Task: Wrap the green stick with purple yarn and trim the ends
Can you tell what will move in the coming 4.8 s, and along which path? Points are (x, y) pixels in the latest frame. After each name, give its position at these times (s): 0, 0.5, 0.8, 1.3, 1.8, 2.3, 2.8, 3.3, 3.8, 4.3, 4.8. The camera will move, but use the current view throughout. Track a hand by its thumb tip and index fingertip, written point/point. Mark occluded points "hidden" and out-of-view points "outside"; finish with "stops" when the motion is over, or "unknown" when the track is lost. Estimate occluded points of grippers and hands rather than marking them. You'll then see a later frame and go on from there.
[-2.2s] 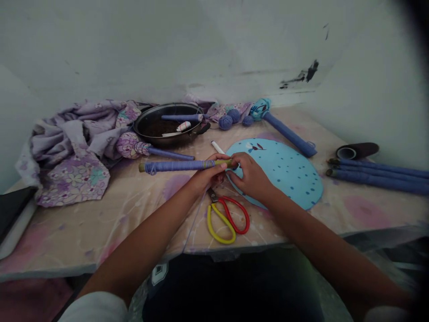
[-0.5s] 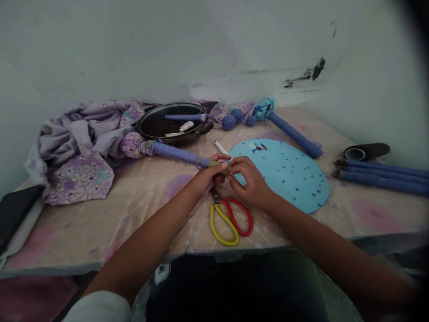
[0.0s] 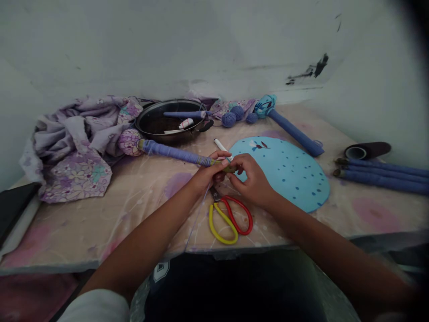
green stick wrapped in purple yarn: (188, 157) (190, 158) (190, 160) (188, 162) (189, 159) (189, 158) (187, 160) (185, 160) (189, 154) (188, 158) (188, 167)
left hand: (229, 162)/(230, 156) (231, 164)/(229, 153) (231, 164)/(230, 157) (232, 165)/(232, 158) (227, 159)/(231, 157) (215, 148)/(229, 157) (229, 160)/(229, 160) (228, 158)/(220, 161) (227, 158)/(215, 157) (232, 160)/(224, 158) (231, 159)/(227, 158)
right hand: (228, 174)/(231, 168) (230, 168)/(232, 164) (230, 169)/(231, 165) (230, 172)/(231, 167) (231, 171)/(234, 166) (231, 169)/(235, 165) (228, 172)/(230, 164) (230, 162)/(231, 164) (232, 161)/(233, 163) (234, 159)/(235, 160) (237, 155)/(233, 158)

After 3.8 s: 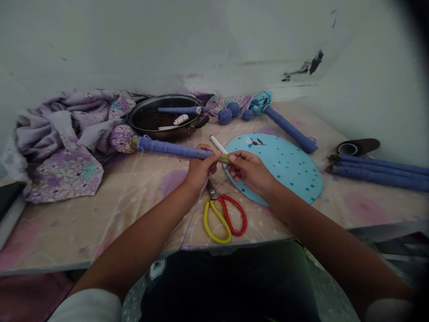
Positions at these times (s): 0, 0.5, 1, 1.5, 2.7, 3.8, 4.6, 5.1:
green stick wrapped in purple yarn: (184, 151) (183, 155) (183, 164) (181, 159) (182, 159) (181, 158) (183, 152) (181, 157)
left hand: (223, 154)/(211, 154) (228, 156)/(220, 154) (227, 156)/(223, 155) (225, 155)/(221, 157) (226, 157)/(225, 154) (221, 153)/(226, 150) (217, 150)/(226, 148) (218, 152)/(226, 143)
right hand: (228, 158)/(229, 160) (230, 156)/(230, 157) (232, 151)/(229, 155) (229, 155)/(227, 160) (233, 152)/(228, 157) (223, 165)/(228, 164) stops

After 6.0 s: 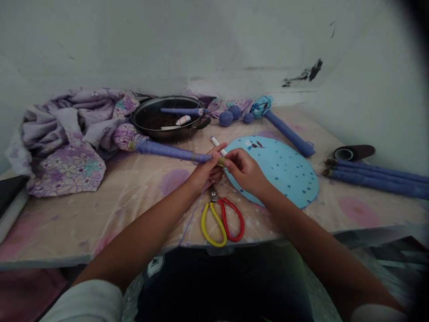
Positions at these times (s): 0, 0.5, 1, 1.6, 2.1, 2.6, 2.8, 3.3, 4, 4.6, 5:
green stick wrapped in purple yarn: (181, 154) (180, 158) (184, 154) (183, 154) (189, 152) (191, 150) (188, 149) (190, 147) (189, 154) (185, 159) (186, 156)
left hand: (219, 152)/(228, 145) (224, 157)/(230, 148) (225, 157)/(230, 149) (226, 157)/(221, 154) (230, 159)/(224, 160) (231, 162)/(221, 157) (230, 162)/(219, 156) (225, 158)/(217, 153) (229, 158)/(222, 158) stops
right hand: (225, 161)/(226, 160) (229, 156)/(227, 166) (223, 170)/(224, 163) (226, 164)/(231, 158) (222, 169)/(223, 158) (225, 169)/(227, 165) (225, 169)/(227, 167) (228, 167)/(231, 167) (234, 161)/(227, 163) (232, 157)/(228, 163) (229, 161)/(228, 160)

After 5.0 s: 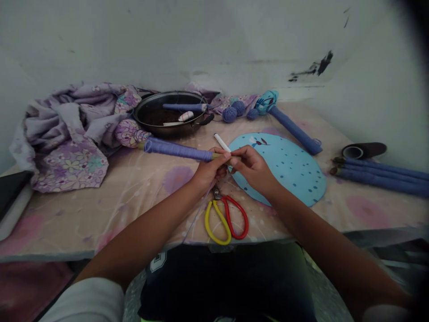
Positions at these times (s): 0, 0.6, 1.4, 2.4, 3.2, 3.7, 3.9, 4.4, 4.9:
green stick wrapped in purple yarn: (188, 153) (186, 146) (186, 161) (183, 157) (183, 160) (180, 164) (180, 161) (179, 155) (183, 151)
purple yarn strand: (198, 210) (197, 210) (199, 213) (211, 197) stops
left hand: (232, 154)/(225, 156) (233, 156)/(226, 155) (234, 158)/(233, 152) (233, 156)/(233, 150) (235, 159)/(236, 143) (233, 156)/(238, 144) (232, 156)/(237, 144) (230, 153)/(233, 144) (226, 150)/(233, 148)
right hand: (233, 158)/(232, 158) (234, 159)/(234, 156) (233, 158)/(234, 152) (229, 163)/(234, 158) (235, 152)/(236, 157) (235, 154)/(237, 155) (231, 163)/(237, 155) (232, 155)/(230, 164) (244, 187)/(244, 175)

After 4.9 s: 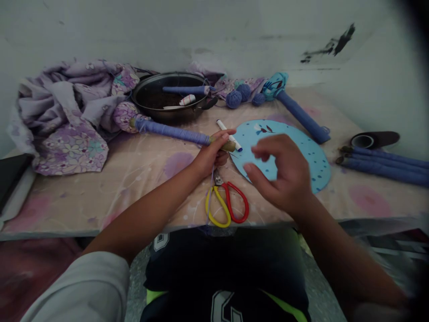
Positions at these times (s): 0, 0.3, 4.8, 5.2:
purple yarn strand: (214, 183) (212, 186) (209, 185) (206, 188)
left hand: (229, 134)/(236, 133) (229, 134)/(236, 134) (216, 126)/(222, 132) (218, 129)/(224, 134)
right hand: (247, 171)/(248, 157) (219, 243)/(212, 245) unknown

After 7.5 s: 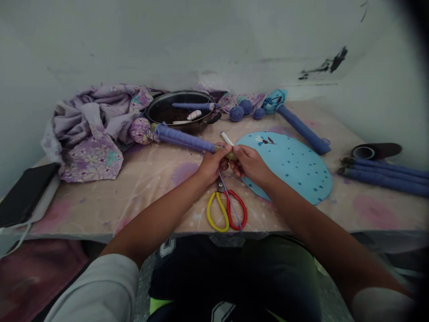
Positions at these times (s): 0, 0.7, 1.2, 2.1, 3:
right hand: (234, 146)/(231, 154) (238, 145)/(235, 150) (235, 149)/(235, 153) (231, 153)/(235, 154) (230, 154)/(232, 153)

